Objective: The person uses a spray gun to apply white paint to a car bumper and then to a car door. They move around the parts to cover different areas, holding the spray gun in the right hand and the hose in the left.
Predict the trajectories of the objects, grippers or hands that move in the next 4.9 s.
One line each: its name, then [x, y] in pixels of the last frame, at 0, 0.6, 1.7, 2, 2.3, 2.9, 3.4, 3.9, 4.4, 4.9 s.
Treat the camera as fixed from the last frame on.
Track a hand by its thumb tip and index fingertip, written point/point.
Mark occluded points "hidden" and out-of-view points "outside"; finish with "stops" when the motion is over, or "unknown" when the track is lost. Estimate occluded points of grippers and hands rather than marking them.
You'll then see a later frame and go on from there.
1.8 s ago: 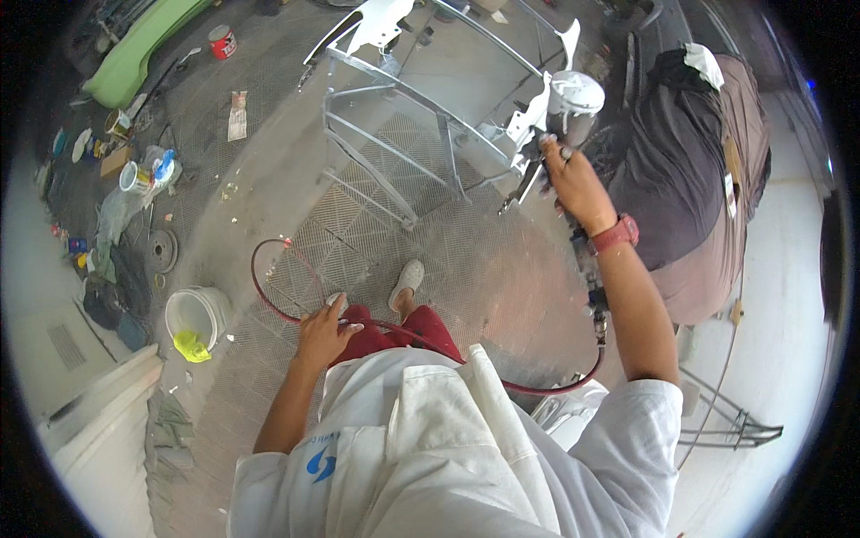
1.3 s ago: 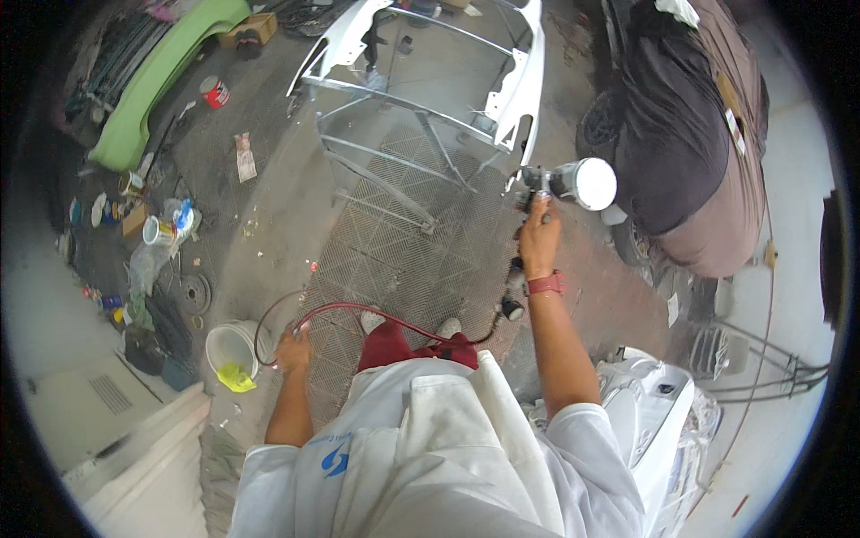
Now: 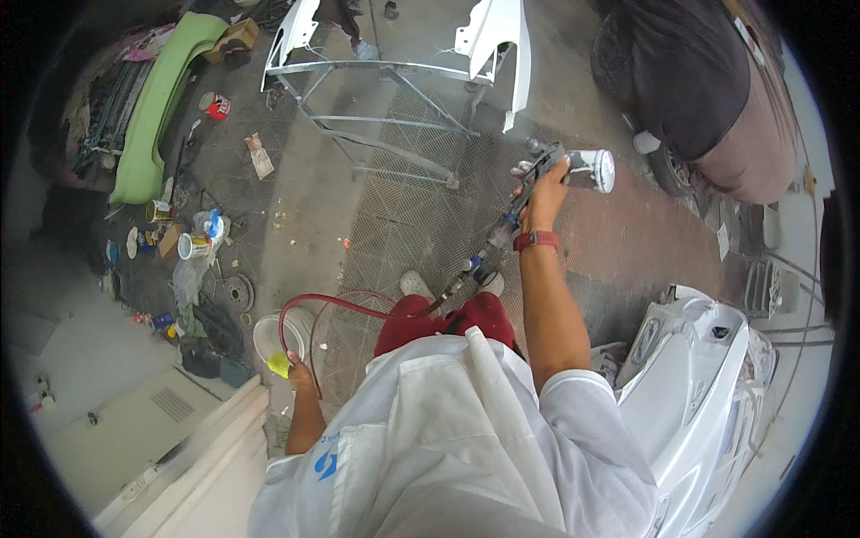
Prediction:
paint spray gun with cup: [554, 164] [557, 145] [578, 133] [539, 143] [540, 92] [529, 81] [533, 80] [543, 97] [519, 76] [530, 59]
red air hose: [336, 301] [388, 303] [515, 254] [527, 230] [504, 221] [512, 226] [561, 190] [554, 168] [576, 169] [583, 167]
left hand: [291, 349]/[293, 366] [333, 352]/[320, 362] [494, 285]/[477, 302] [526, 246]/[512, 263] [515, 257]/[504, 277] [549, 264]/[553, 283] [572, 211]/[570, 223] [582, 184]/[568, 185] [582, 181]/[573, 187] [589, 185]/[581, 191]
right hand: [566, 157]/[538, 164] [556, 150]/[538, 157] [582, 149]/[574, 135] [548, 161]/[539, 147] [541, 107]/[538, 92] [528, 78]/[520, 87] [535, 84]/[529, 82] [519, 65]/[513, 68] [525, 79]/[518, 80] [535, 61]/[527, 63]

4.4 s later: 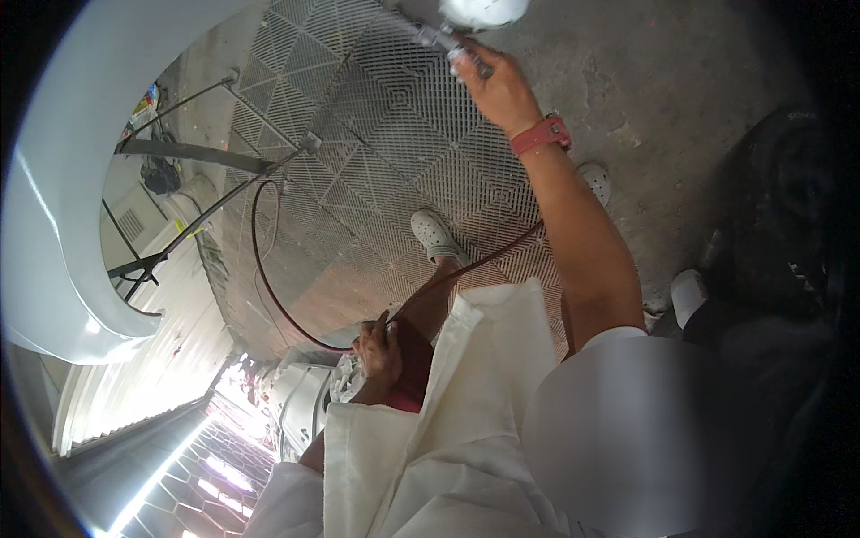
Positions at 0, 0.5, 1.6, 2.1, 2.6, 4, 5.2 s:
paint spray gun with cup: [454, 34] [479, 10] outside outside [312, 53] [119, 367] [143, 417]
red air hose: [454, 274] [475, 281] [493, 297] [503, 349] [496, 366] [465, 397] [443, 408]
left hand: [393, 325]/[385, 312] [410, 331]/[402, 319] [426, 370]/[422, 358] [439, 407]/[434, 396] [431, 414]/[426, 404] [418, 429]/[414, 422] [408, 439]/[408, 435]
right hand: [453, 55]/[454, 39] [470, 33]/[475, 15] outside outside [315, 129]/[374, 106] [143, 402]/[183, 364] [162, 438]/[171, 406]

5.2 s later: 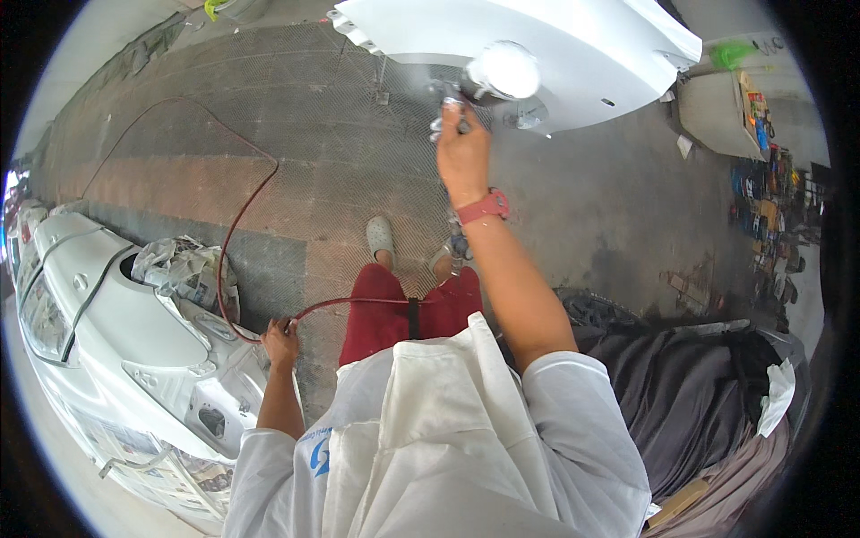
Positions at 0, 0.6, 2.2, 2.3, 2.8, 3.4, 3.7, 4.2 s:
paint spray gun with cup: [468, 91] [625, 127] [584, 70] [603, 80] [702, 150] [652, 74] outside [674, 68]
red air hose: [360, 300] [418, 302] [391, 285] [393, 285] [472, 285] [422, 281] [399, 278] [446, 280]
left hand: [294, 321]/[289, 319] [338, 313]/[332, 308] [301, 297]/[296, 293] [306, 295]/[301, 290] [363, 275]/[357, 267] [325, 286]/[321, 282] [308, 292]/[303, 289] [342, 282]/[338, 277]
right hand: [449, 103]/[448, 108] [623, 134]/[602, 143] [558, 67]/[534, 85] [585, 82]/[560, 100] [703, 147]/[680, 150] [647, 77]/[613, 92] outside/[502, 29] [673, 69]/[644, 89]

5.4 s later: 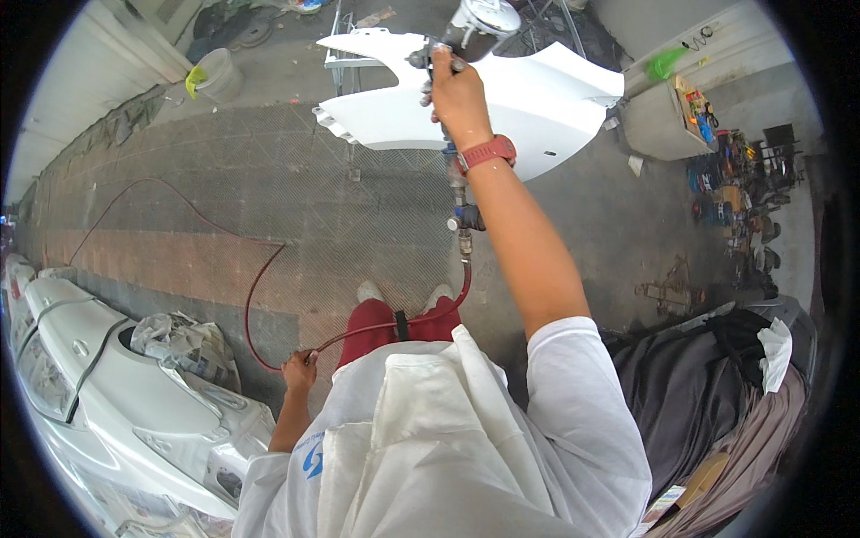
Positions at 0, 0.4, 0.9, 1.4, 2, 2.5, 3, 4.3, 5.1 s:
paint spray gun with cup: [454, 48] [556, 63] [677, 120] [616, 68] [639, 51] [655, 63] [678, 93] [572, 160] [534, 175]
red air hose: [390, 324] [415, 314] [495, 297] [499, 301] [521, 297] [540, 287] [585, 266] [569, 291] [546, 282]
left hand: [316, 354]/[311, 352] [326, 331]/[322, 327] [403, 305]/[396, 300] [416, 309]/[407, 306] [434, 297]/[427, 292] [449, 298]/[443, 293] [531, 277]/[520, 274] [551, 300]/[542, 302] [539, 289]/[530, 290]
right hand: [439, 49]/[428, 73] [545, 55]/[523, 80] [671, 113]/[653, 124] [625, 58]/[604, 75] [637, 42]/[622, 67] [659, 47]/[643, 60] [689, 93]/[671, 94] [578, 162]/[570, 176] [538, 178]/[530, 183]

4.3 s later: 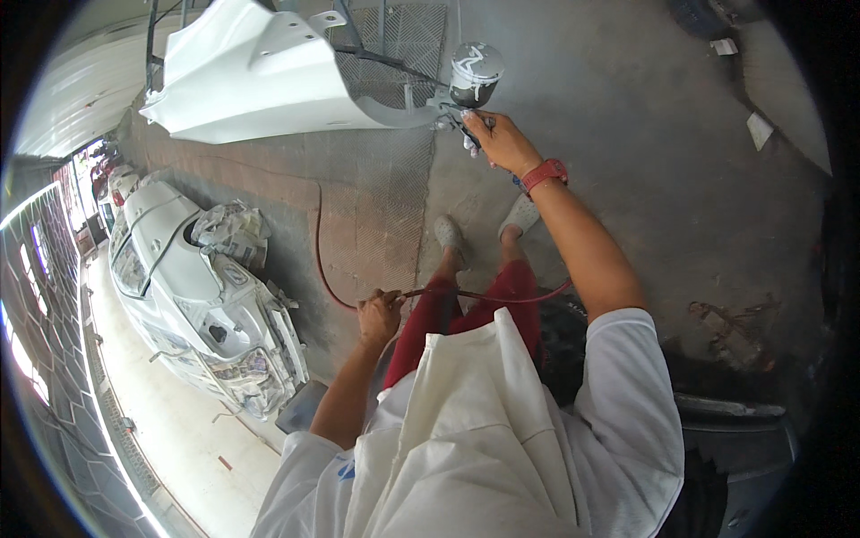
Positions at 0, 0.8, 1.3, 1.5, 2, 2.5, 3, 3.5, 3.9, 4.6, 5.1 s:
paint spray gun with cup: [462, 105] [483, 106] [448, 78] [438, 125] [349, 265] [262, 241] [239, 248] [181, 219] [167, 191] [151, 157] [116, 153]
red air hose: [460, 293] [446, 267] [454, 300] [482, 288] [347, 328] [278, 287] [227, 267] [181, 245] [172, 224] [151, 194] [122, 188]
left hand: [402, 298]/[398, 293] [413, 276]/[408, 271] [421, 305]/[418, 295] [440, 299]/[434, 284] [253, 330]/[233, 309] [200, 487]/[192, 489] [172, 443]/[168, 449] [116, 371]/[114, 379] [103, 331]/[102, 337] [87, 258]/[86, 262] [126, 169]/[131, 165]
right hand: [463, 112]/[466, 133] [478, 114]/[481, 117] [466, 100]/[455, 70] [453, 186]/[437, 147] [374, 298]/[351, 265] [280, 272]/[278, 240] [248, 266]/[248, 248] [183, 232]/[192, 224] [169, 201]/[175, 195] [151, 165]/[155, 157] [117, 157]/[118, 153]

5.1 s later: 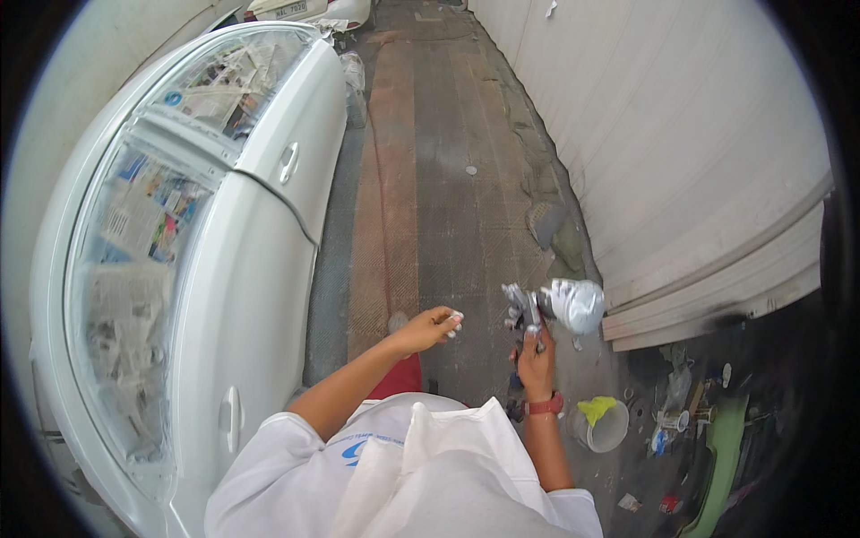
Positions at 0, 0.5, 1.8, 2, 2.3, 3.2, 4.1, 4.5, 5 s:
paint spray gun with cup: [539, 307] [498, 108] [499, 2] outside outside outside outside outside outside
red air hose: [386, 242] [398, 114] [511, 34] [503, 24] [503, 23] [504, 5] outside outside [524, 4]
left hand: [459, 318]/[460, 318] [503, 174]/[502, 181] [502, 26]/[506, 40] [500, 20]/[503, 34] [507, 33]/[510, 44] [504, 16]/[507, 20] [519, 1]/[521, 3] outside/[521, 1] [515, 6]/[513, 6]
right hand: [526, 327]/[529, 305] [497, 117]/[499, 117] outside/[500, 11] outside/[498, 3] outside/[495, 4] outside outside outside outside

